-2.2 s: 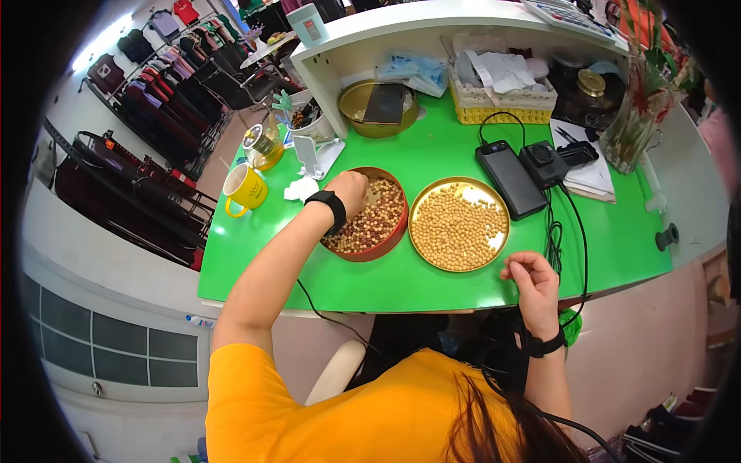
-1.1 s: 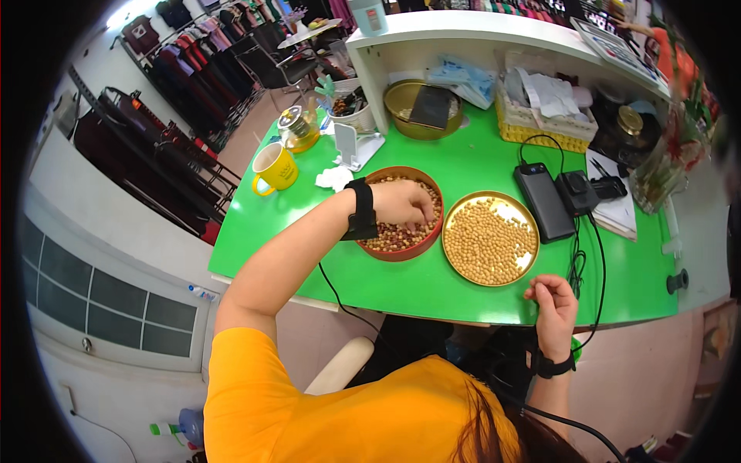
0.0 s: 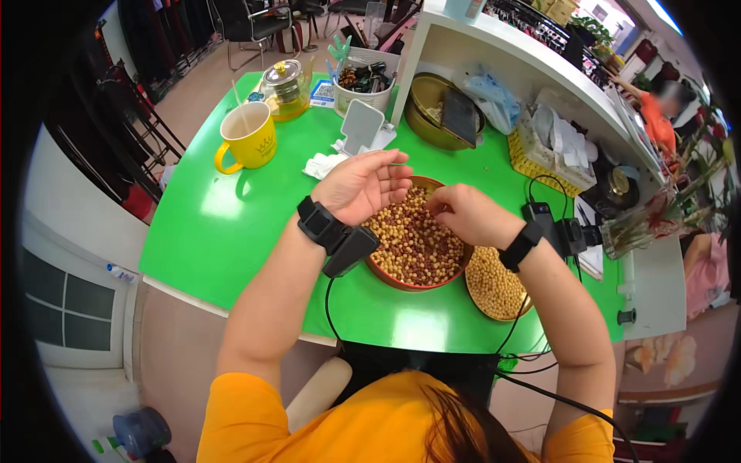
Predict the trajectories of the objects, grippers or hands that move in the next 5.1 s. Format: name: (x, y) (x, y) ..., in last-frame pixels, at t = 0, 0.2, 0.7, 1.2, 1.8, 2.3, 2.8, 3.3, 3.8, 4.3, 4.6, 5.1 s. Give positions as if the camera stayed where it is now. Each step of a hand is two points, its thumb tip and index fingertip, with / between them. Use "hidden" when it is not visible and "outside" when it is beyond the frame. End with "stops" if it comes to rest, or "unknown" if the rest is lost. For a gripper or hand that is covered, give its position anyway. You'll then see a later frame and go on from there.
left hand: (391, 150)/(402, 156) (388, 150)/(399, 157) (399, 161)/(410, 167) (400, 157)/(413, 166) (394, 144)/(417, 172) (394, 145)/(410, 170) (398, 149)/(413, 175) (390, 143)/(411, 170) (384, 138)/(405, 165) (351, 143)/(382, 166) (378, 147)/(403, 171) (378, 156)/(416, 181)
right hand: (440, 218)/(435, 210) (435, 223)/(430, 217) (429, 228)/(426, 222) (429, 230)/(428, 224) (451, 206)/(446, 201) (443, 227)/(437, 226) (442, 224)/(440, 220) (445, 214)/(444, 210) (434, 227)/(427, 225) (393, 240)/(394, 239) (411, 226)/(412, 221) (420, 198)/(416, 191)

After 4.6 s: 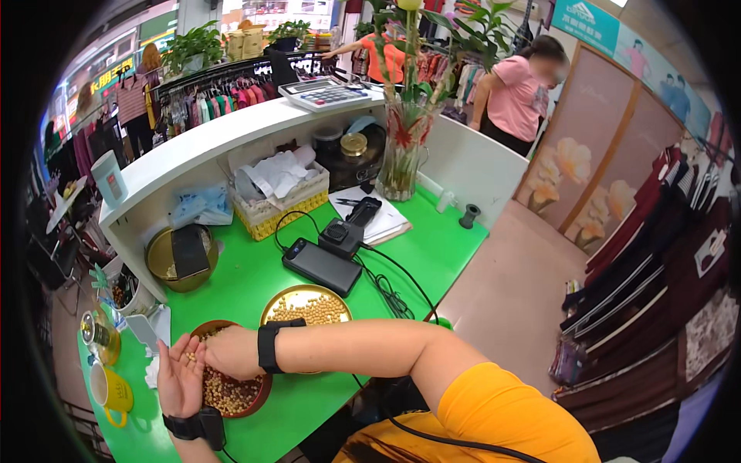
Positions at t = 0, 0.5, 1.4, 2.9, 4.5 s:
right hand: (226, 365)/(224, 360) (208, 345)/(204, 342) (238, 358)/(236, 357) (239, 349)/(237, 348) (251, 353)/(247, 351)

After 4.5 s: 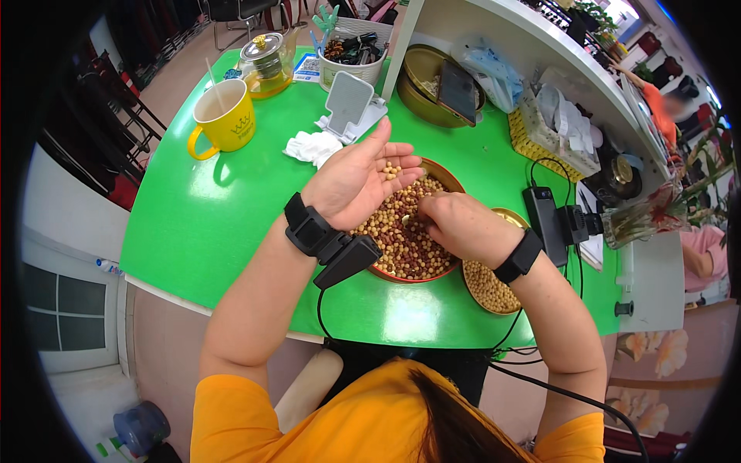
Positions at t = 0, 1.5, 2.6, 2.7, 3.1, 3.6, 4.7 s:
handful of yellow soybeans: hidden (392, 171) (390, 170) (390, 170) (393, 170) (391, 171) (382, 160)
right hand: (435, 225)/(433, 220) (435, 229)/(428, 223) (428, 228)/(424, 223) (428, 228)/(424, 223) (436, 225)/(431, 221) (427, 225)/(426, 221) (433, 182)/(428, 176)

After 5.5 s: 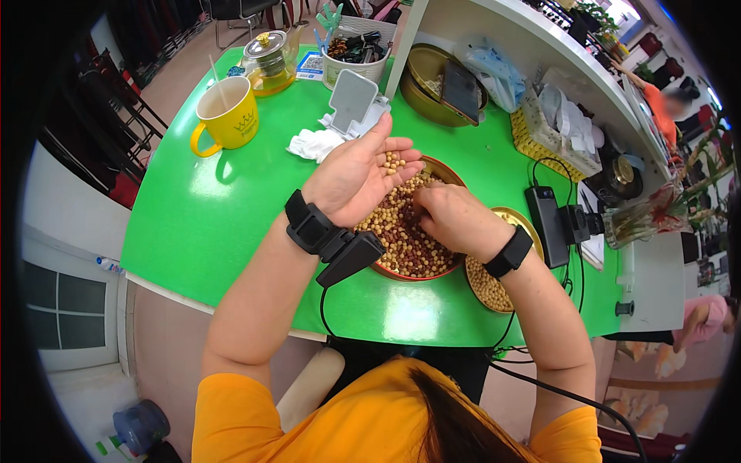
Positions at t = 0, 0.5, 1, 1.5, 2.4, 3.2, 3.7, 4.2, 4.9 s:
handful of yellow soybeans: (391, 163) (408, 183) (388, 156) (374, 143) (378, 145) (379, 149) (383, 151) (409, 181) (407, 185)
left hand: (384, 114)/(402, 139) (403, 133)/(429, 163) (368, 106)/(406, 138) (352, 90)/(390, 124) (348, 95)/(391, 123) (357, 95)/(394, 126) (362, 99)/(400, 127) (394, 126)/(434, 158) (403, 129)/(439, 159)
right hand: (428, 218)/(429, 213) (448, 173)/(444, 165) (443, 207)/(428, 201) (414, 235)/(386, 230) (434, 209)/(401, 202) (410, 232)/(401, 222) (403, 232)/(402, 227) (435, 160)/(434, 152) (426, 183)/(428, 177)

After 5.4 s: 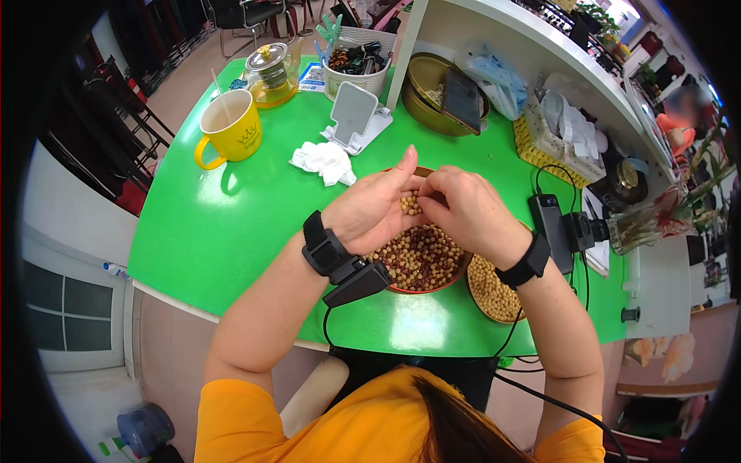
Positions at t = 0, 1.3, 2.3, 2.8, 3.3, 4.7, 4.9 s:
left hand: (408, 147)/(443, 178) (340, 95)/(396, 122) (347, 106)/(390, 130) (362, 114)/(399, 139) stops
right hand: (427, 201)/(432, 194) (483, 242)/(465, 234) (401, 233)/(399, 230) (421, 227)/(415, 224) (408, 235)/(410, 228) (414, 226)/(414, 224) (404, 236)/(404, 230)

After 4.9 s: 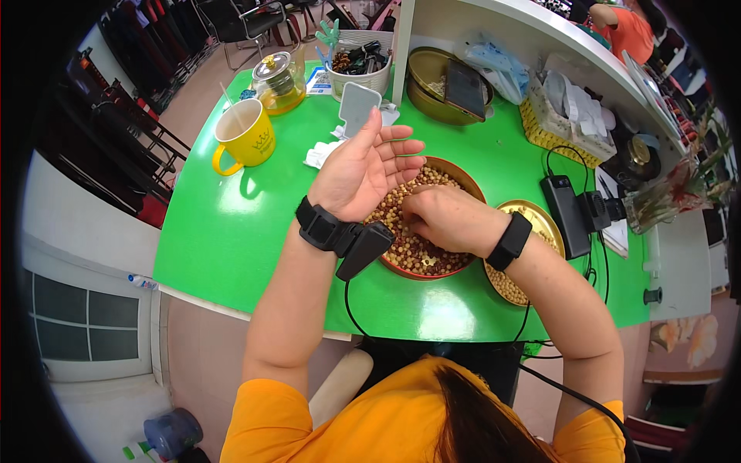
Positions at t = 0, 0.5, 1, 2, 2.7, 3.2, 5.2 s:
right hand: (419, 226)/(419, 220) (421, 231)/(417, 223) (504, 222)/(505, 215) (453, 236)/(448, 231) (470, 232)/(464, 226) (459, 241)/(454, 236) (447, 238)/(444, 233)

